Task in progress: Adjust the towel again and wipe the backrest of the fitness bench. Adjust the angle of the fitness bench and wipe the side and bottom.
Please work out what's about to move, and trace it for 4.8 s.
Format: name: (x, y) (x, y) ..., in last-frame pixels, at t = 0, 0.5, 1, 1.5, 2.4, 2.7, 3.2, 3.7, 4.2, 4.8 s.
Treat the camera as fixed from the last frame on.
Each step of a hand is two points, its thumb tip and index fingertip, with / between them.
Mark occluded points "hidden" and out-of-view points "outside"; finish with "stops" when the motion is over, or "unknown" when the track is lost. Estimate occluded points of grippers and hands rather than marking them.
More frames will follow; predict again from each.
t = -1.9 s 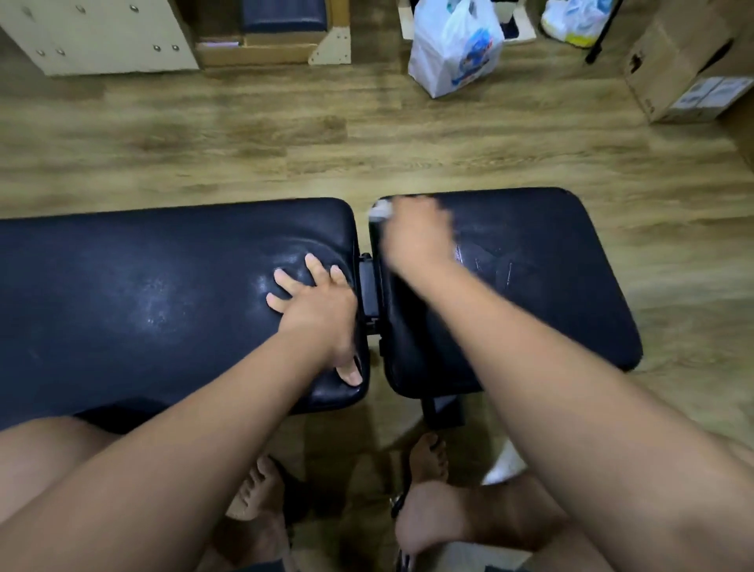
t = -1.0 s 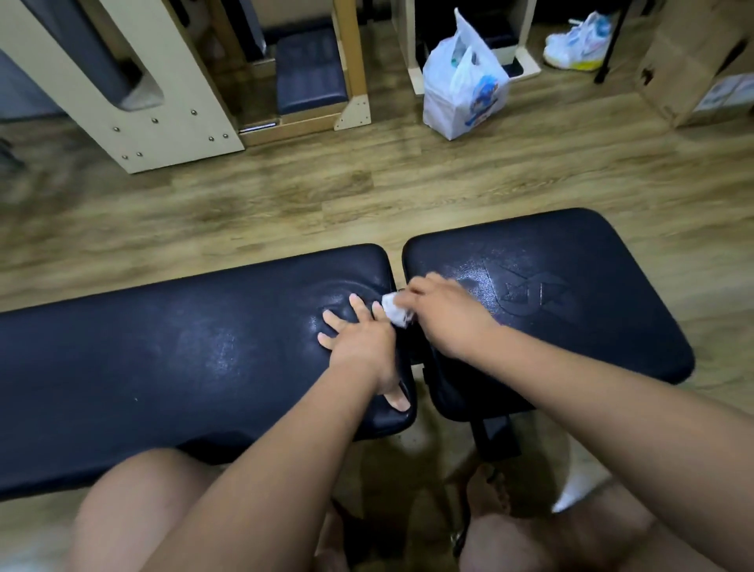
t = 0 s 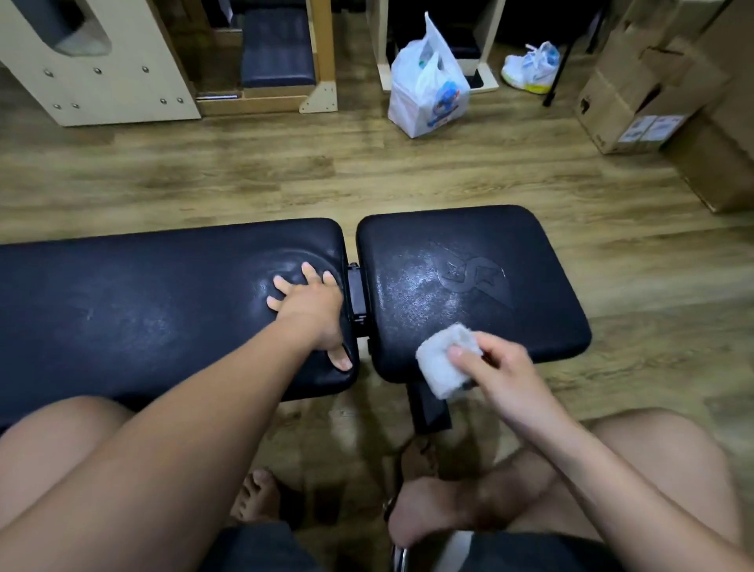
small white towel: (447, 360) (485, 407) (396, 306) (358, 249) (353, 213) (410, 198) (448, 195) (481, 188) (432, 197) (528, 195)
left hand: (345, 370)/(323, 269) (463, 411)/(455, 393) (395, 302)/(384, 299) (310, 217)/(302, 222) (306, 220)/(296, 224) (305, 222)/(295, 224) (306, 223)/(296, 227) (307, 223)/(298, 228) (306, 224)/(297, 226) (521, 278)/(516, 211)
right hand: (452, 353)/(446, 358) (471, 436)/(471, 393) (390, 292)/(390, 288) (366, 232)/(350, 248) (360, 215)/(364, 209) (403, 207)/(411, 207) (435, 198)/(452, 199) (476, 194)/(486, 196) (443, 194)/(450, 198) (525, 197)/(531, 207)

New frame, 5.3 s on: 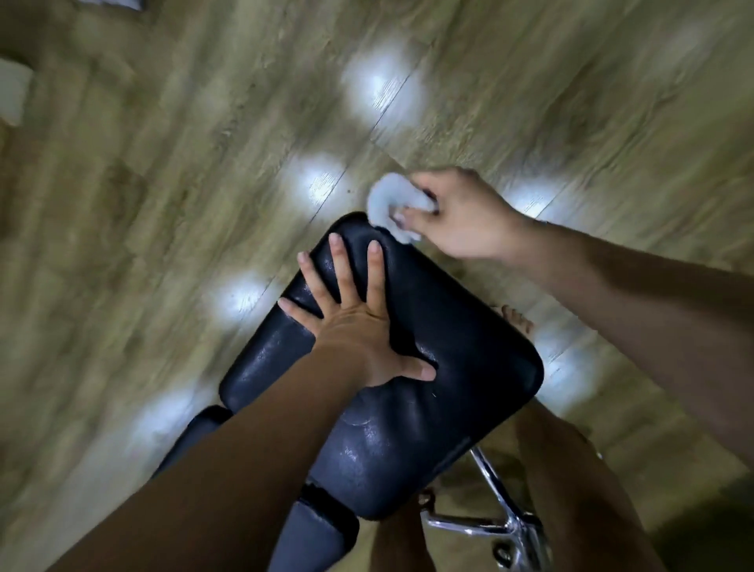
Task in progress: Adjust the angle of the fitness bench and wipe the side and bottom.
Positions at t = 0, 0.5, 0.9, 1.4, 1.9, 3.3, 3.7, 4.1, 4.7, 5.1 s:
small white towel: (395, 204) (511, 295) (478, 277) (539, 317) (477, 452) (490, 440) (374, 528) (366, 534) outside outside
left hand: (442, 370)/(365, 240) (447, 373)/(368, 236) (449, 373)/(370, 235) (450, 378)/(377, 240) (441, 378)/(375, 244) (335, 547)/(307, 446) outside/(286, 508) outside/(291, 510) outside/(302, 503) outside/(307, 489)
right hand: (397, 212)/(415, 213) (496, 298)/(526, 299) (501, 303)/(509, 301) (537, 327)/(545, 286) (467, 454)/(491, 429) (470, 452)/(481, 437) (370, 534)/(373, 522) (364, 528)/(367, 526) outside outside

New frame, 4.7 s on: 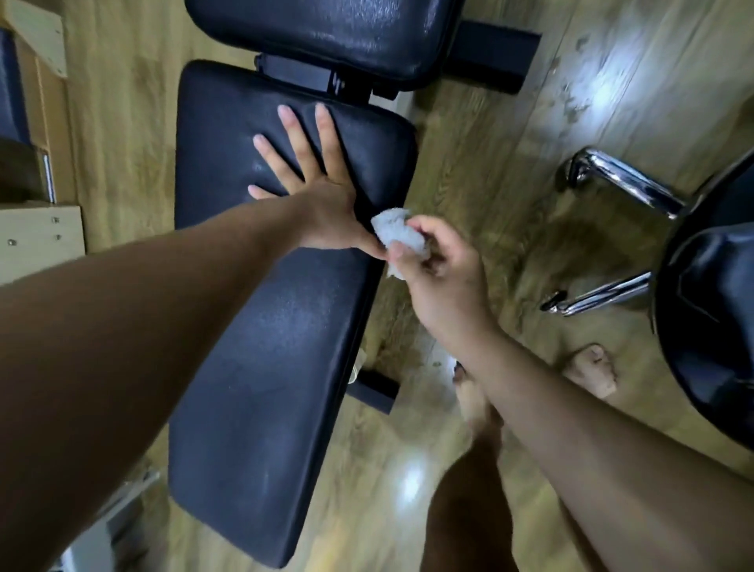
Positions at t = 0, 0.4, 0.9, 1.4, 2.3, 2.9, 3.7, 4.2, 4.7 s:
small white towel: (399, 235) (373, 304) (371, 307) (400, 227) (331, 426) (322, 488) (304, 539) (300, 541) (192, 538)
left hand: (409, 265)/(326, 114) (419, 229)/(340, 140) (239, 175)/(271, 95) (303, 436)/(310, 328) (301, 432)/(311, 333) (288, 500)/(303, 436) (290, 488)/(304, 428) unknown
right hand: (397, 221)/(402, 207) (374, 316)/(376, 296) (373, 313)/(380, 290) (397, 256)/(396, 246) (333, 437)/(341, 419) (318, 494)/(326, 481) (302, 540)/(310, 524) (293, 551)/(307, 540) (193, 543)/(208, 531)

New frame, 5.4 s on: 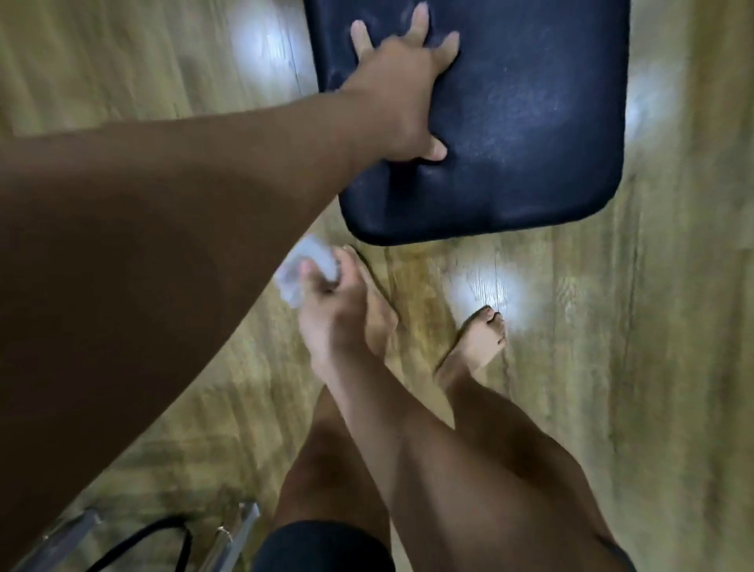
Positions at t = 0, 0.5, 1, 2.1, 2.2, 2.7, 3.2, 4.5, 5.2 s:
small white towel: (305, 268) (317, 184) (348, 248) (320, 198) (325, 162) (340, 152) (332, 215) outside outside
left hand: (439, 146)/(441, 25) (309, 189)/(318, 180) (351, 243)/(353, 248) (322, 171)/(326, 188) (325, 156)/(331, 161) (326, 137)/(348, 155) (329, 193)/(344, 210) outside outside
right hand: (325, 240)/(333, 231) (308, 179)/(317, 171) (314, 22)/(364, 53) (318, 22)/(376, 53) (319, 24)/(380, 55) (323, 23)/(380, 55) (328, 26)/(381, 55) outside outside

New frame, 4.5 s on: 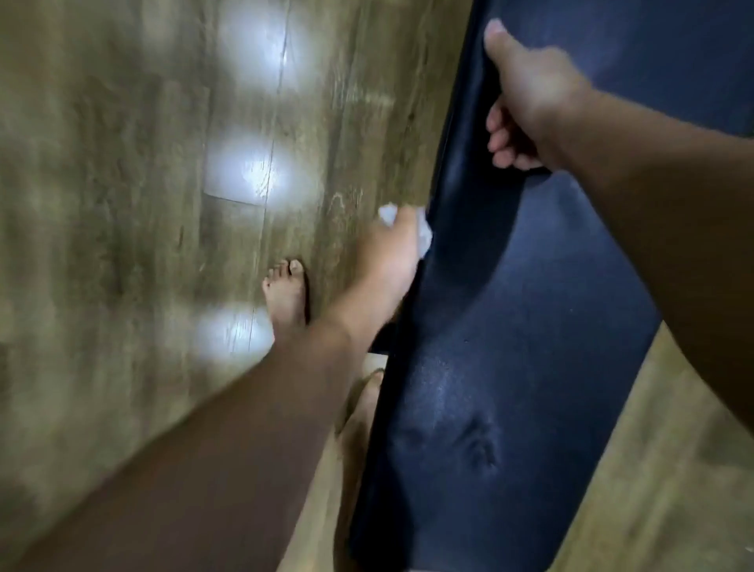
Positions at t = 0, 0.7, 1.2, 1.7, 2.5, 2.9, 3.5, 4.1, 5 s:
small white towel: (409, 229) (449, 65) outside (448, 66) outside outside outside outside outside
left hand: (409, 218)/(420, 238) (436, 107)/(444, 120) outside (452, 5)/(463, 32) outside outside outside outside outside
right hand: (491, 27)/(487, 122) (489, 15)/(491, 127) (531, 1)/(493, 128) (527, 11)/(500, 126) (527, 19)/(501, 116) outside outside outside outside

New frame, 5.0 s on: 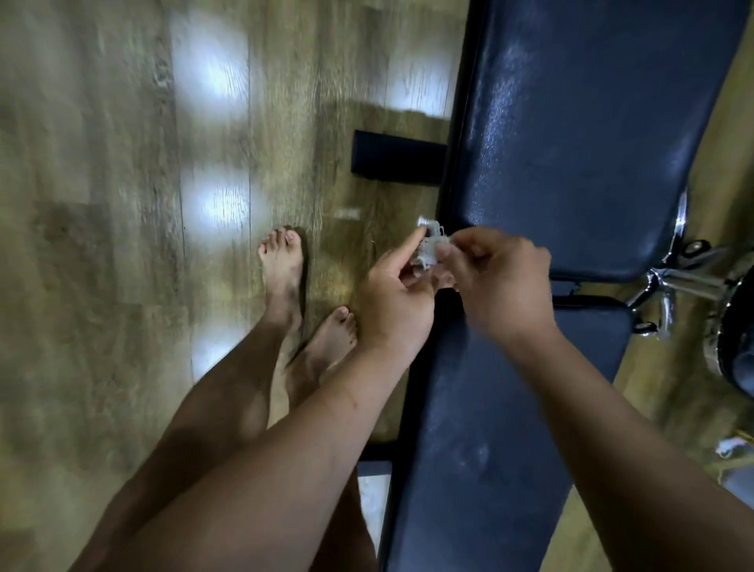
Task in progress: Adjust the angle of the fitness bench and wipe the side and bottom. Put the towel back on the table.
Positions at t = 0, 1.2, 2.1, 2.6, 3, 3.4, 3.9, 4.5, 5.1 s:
small white towel: (430, 244) outside outside (452, 114) (443, 212) hidden hidden hidden hidden
left hand: (440, 267)/(421, 229) outside outside (450, 119)/(465, 113) (431, 220)/(451, 222) unknown
right hand: (443, 238)/(443, 248) (490, 12)/(513, 72) outside/(516, 67) (539, 145)/(544, 210) (550, 148)/(538, 199) unknown

